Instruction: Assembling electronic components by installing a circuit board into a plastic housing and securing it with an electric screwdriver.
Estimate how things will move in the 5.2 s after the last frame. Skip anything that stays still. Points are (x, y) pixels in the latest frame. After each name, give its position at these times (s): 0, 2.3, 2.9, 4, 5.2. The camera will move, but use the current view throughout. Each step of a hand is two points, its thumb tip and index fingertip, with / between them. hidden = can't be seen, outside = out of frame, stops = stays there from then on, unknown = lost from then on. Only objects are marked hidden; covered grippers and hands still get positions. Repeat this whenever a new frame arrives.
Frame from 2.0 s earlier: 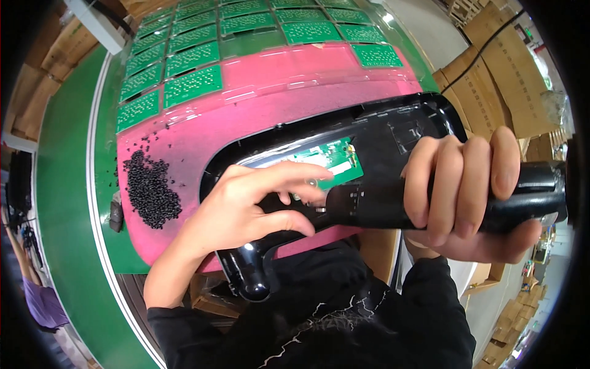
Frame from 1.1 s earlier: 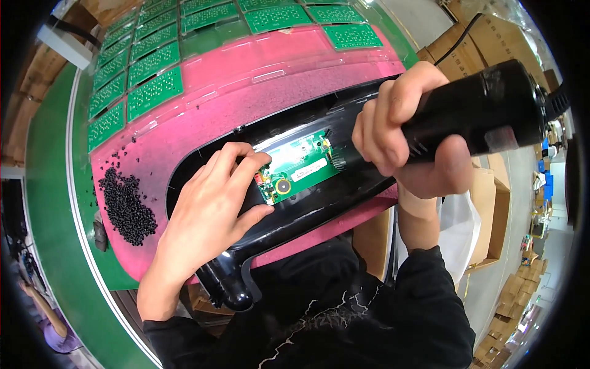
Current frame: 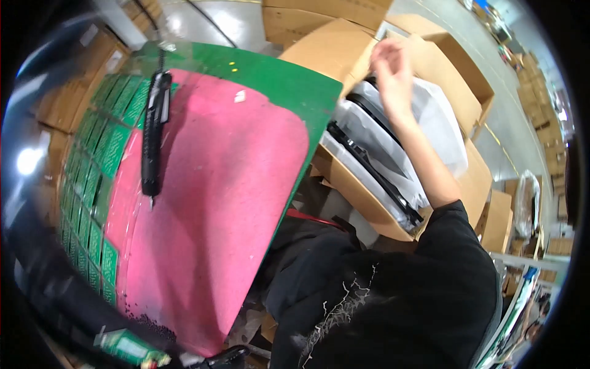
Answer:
black plastic housing: (92, 327) outside stops
black plastic housing: (373, 175) (217, 229) (209, 243) (223, 237) (223, 237)
green circuit board: (132, 349) outside stops
green circuit board: (97, 185) (97, 185) (97, 185) (136, 248) (189, 269)
right hand: (369, 63)/(373, 51) (258, 275)/(246, 263) unknown

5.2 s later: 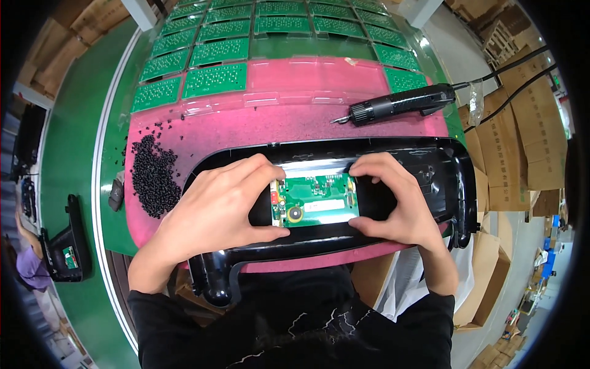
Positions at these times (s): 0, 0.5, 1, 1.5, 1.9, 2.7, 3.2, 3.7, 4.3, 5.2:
black electric screwdriver: (401, 103) (401, 103) (401, 103) (401, 103) (406, 102) (402, 138) (419, 210) (389, 209) (428, 172) (420, 120)
green circuit board: (314, 197) (316, 194) (311, 194) (297, 190) stops
small black screws: hidden hidden hidden hidden hidden (256, 173) (270, 187) (271, 188) hidden hidden
left hand: (273, 233)/(278, 183) (279, 229)/(281, 176) (278, 227)/(278, 177) (263, 201)/(258, 158) (172, 163)/(175, 145) (245, 173)/(250, 162) (257, 187)/(259, 181) (263, 203)/(261, 181) (234, 171)/(233, 160) (260, 209)/(262, 200)
right hand: (357, 226)/(356, 176) (358, 215)/(355, 169) (357, 215)/(353, 169) (396, 175)/(406, 120) (439, 88)/(439, 71) (493, 109)/(429, 59) (546, 277)/(529, 150) (529, 306)/(485, 123) (537, 182)/(420, 81) (365, 107)/(345, 90)

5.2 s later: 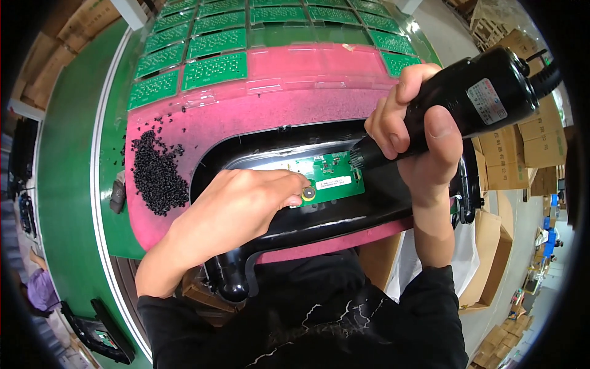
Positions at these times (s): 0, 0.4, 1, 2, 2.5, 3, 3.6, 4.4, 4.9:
black electric screwdriver: (442, 111) (456, 178) (408, 185) (371, 113) (394, 230) (405, 243) (380, 221) (396, 232) (436, 233)
small black screws: hidden (312, 197) hidden hidden (304, 184) (306, 191) hidden hidden (319, 205)
left hand: (294, 201)/(294, 192) (309, 206)/(307, 193) (295, 189)/(285, 177) (285, 177)/(282, 169) (299, 189)/(296, 177) (302, 196)/(301, 184) (300, 173)/(292, 171) (299, 193)/(295, 185) (310, 209)/(310, 199)
right hand: (434, 112)/(396, 89) (547, 191)/(497, 131) (541, 246)/(473, 129) (345, 139)/(311, 105) (532, 278)/(480, 167) (519, 294)/(484, 190) (450, 256)/(380, 164) (489, 259)/(420, 165) (521, 274)/(496, 202)

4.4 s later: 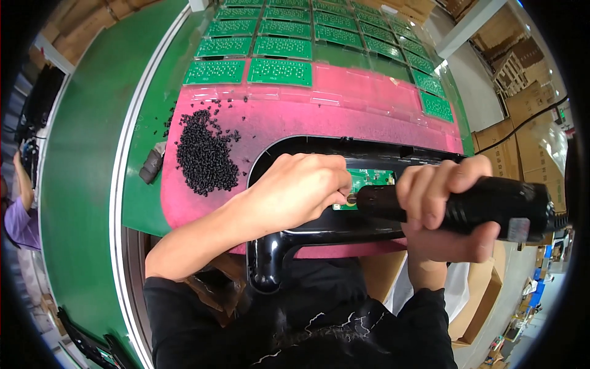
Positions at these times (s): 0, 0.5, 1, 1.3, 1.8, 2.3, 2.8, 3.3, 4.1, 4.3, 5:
black electric screwdriver: (452, 205) (464, 224) (466, 228) (482, 195) (479, 196) (478, 200) (477, 200) (470, 198) (475, 200) (475, 196) (435, 130)
green circuit board: (366, 186) (366, 186) (366, 186) (366, 186) (366, 186) (366, 186) (366, 186) (366, 186) (366, 186) (366, 186) (351, 203)
left hand: (341, 198)/(338, 189) (351, 212)/(352, 204) (353, 220)/(357, 201) (332, 216)/(350, 174) (326, 215)/(347, 181) (327, 215)/(346, 184) (330, 212)/(344, 182) (328, 213)/(345, 183) (333, 211)/(348, 185) (333, 167)/(342, 150) (307, 170)/(301, 160)
right hand: (504, 238)/(459, 174) (525, 265)/(505, 210) (521, 280)/(506, 215) (513, 206)/(475, 170) (505, 202)/(468, 170) (513, 213)/(476, 172) (501, 228)/(471, 175) (506, 233)/(479, 178) (496, 234)/(470, 179) (490, 230)/(460, 173) (504, 198)/(492, 163)

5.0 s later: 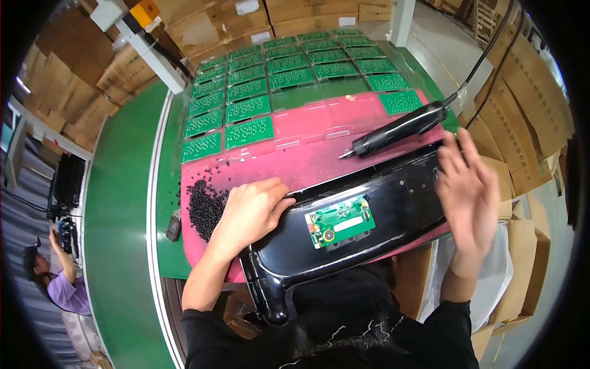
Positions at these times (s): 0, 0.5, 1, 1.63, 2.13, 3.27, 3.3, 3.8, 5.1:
black plastic housing: (350, 220) (104, 190) (100, 250) (108, 311) stops
black plastic housing: hidden (474, 245) (474, 245) (460, 252) (541, 254) (370, 202) (371, 201) (367, 213) (367, 213)
green circuit board: (340, 221) (112, 208) (108, 259) (112, 315) stops
green circuit board: (387, 82) (387, 82) (387, 82) (387, 82) (387, 82) (382, 63) (381, 63) (346, 95) (359, 204)
white foam wrapping sheet: (479, 272) (479, 272) (479, 272) (480, 251) hidden (519, 277) stops
left hand: (289, 204)/(283, 197) (134, 245)/(124, 240) (371, 276)/(344, 270) (151, 214)/(137, 198) (187, 233)/(186, 227) (312, 176)/(303, 166) (311, 177)/(302, 166) (306, 172)/(301, 119) (332, 234)/(332, 190)
right hand: (488, 164)/(465, 133) (475, 241)/(491, 240) (441, 266)/(456, 262) (458, 267)/(462, 267) unknown

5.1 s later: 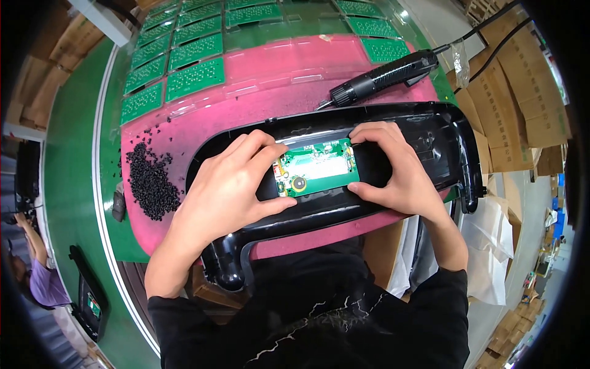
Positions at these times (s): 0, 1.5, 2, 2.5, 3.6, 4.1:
black electric screwdriver: (383, 78) (396, 73) (400, 52) (398, 131) (315, 128) (258, 139)
green circuit board: (316, 167) (303, 169) stops
small black screws: hidden hidden (175, 128) (258, 182) hidden hidden
left hand: (284, 202)/(283, 150) (174, 156)/(169, 144) (180, 137)/(181, 125) (250, 185)/(250, 172) (199, 106)/(204, 116) (210, 115)/(211, 105)
right hand: (358, 186)/(358, 140) (421, 50)/(426, 38) (432, 20)/(393, 7) (516, 111)/(422, 31) (236, 145)/(246, 98) (203, 161)/(210, 112)

